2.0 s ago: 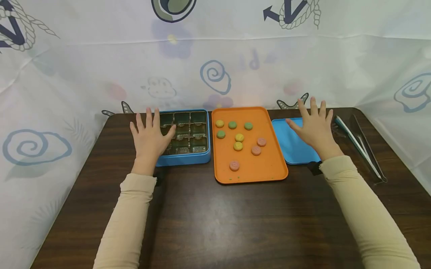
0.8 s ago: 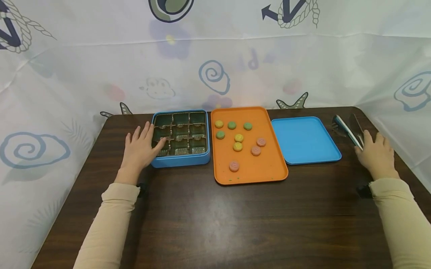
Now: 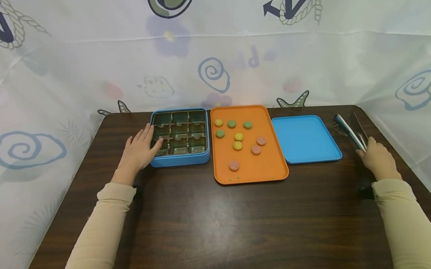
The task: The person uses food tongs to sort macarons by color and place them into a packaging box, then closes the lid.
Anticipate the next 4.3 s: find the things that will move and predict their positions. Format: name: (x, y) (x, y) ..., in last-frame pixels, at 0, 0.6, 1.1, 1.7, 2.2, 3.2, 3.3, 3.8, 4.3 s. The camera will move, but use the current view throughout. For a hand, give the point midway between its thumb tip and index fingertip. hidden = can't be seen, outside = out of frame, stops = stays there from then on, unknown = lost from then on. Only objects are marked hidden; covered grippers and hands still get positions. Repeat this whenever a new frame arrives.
metal food tongs: (358, 138) (356, 135) (337, 124) (303, 118) (284, 121) (265, 126) stops
right hand: (359, 148) (357, 142) (338, 130) (307, 126) (286, 130) (270, 133) stops

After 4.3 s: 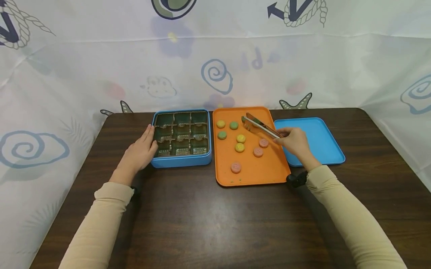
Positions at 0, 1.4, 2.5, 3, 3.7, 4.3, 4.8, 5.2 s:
metal food tongs: (266, 129) (230, 110) (217, 119) (227, 117) (250, 123) (251, 127) (254, 128) (256, 126)
right hand: (269, 136) (235, 120) (220, 127) (229, 126) (253, 129) (255, 133) (257, 134) (258, 133)

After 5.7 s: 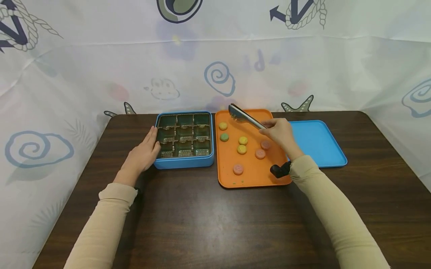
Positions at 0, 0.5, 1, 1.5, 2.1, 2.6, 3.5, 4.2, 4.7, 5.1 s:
metal food tongs: (252, 120) (227, 111) (207, 116) (204, 117) (218, 116) (240, 125) (244, 135) (245, 136) (251, 130) (250, 119)
right hand: (254, 127) (232, 120) (212, 123) (208, 125) (223, 125) (244, 131) (250, 141) (251, 142) (257, 137) (254, 127)

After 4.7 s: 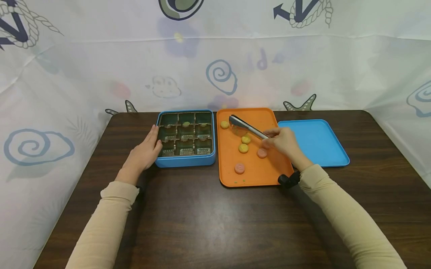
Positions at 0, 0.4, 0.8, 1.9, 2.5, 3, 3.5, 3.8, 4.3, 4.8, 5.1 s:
metal food tongs: (253, 129) (251, 119) (236, 108) (186, 115) (186, 113) (205, 104) (232, 106) (252, 118) (279, 131) (284, 139) (285, 141)
right hand: (257, 137) (255, 127) (240, 117) (191, 120) (191, 119) (210, 112) (239, 116) (258, 127) (283, 140) (289, 147) (290, 149)

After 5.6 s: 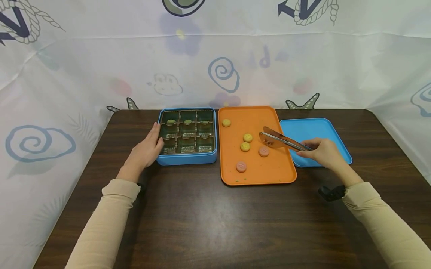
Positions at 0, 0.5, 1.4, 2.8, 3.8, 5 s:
metal food tongs: (288, 140) (287, 134) (267, 125) (258, 126) (227, 125) (248, 128)
pink macaron: (269, 142) (269, 134) (205, 136) stops
right hand: (292, 149) (292, 144) (273, 133) (261, 133) (233, 132) (257, 135)

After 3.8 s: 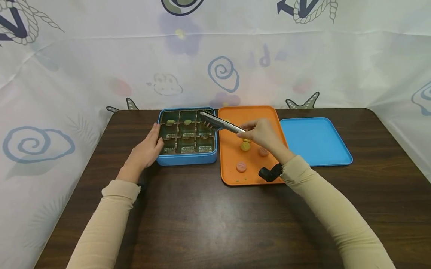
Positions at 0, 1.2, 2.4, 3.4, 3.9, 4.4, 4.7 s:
metal food tongs: (227, 125) (248, 127) (285, 148) (282, 137) (258, 123) (232, 119) (218, 122)
pink macaron: (263, 152) (263, 152) (263, 152) (262, 133) hidden hidden hidden
right hand: (232, 132) (257, 134) (289, 154) (285, 144) (263, 130) (236, 126) (222, 130)

